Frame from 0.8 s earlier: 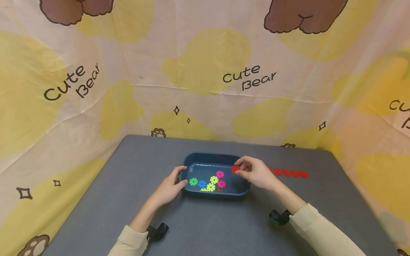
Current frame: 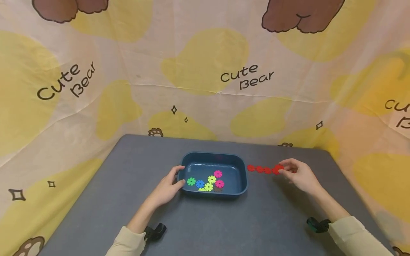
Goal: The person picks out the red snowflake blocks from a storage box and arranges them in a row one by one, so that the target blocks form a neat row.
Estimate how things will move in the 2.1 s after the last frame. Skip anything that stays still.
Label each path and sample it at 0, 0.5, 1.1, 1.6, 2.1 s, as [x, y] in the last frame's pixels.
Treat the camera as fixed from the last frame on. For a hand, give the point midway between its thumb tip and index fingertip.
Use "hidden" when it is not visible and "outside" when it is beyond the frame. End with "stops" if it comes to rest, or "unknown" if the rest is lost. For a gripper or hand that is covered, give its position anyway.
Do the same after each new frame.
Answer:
red snowflake block: [279, 169] [299, 169] [311, 173] [309, 172] [308, 174]
right hand: [278, 169] [296, 168] [308, 174] [309, 173] [301, 175]

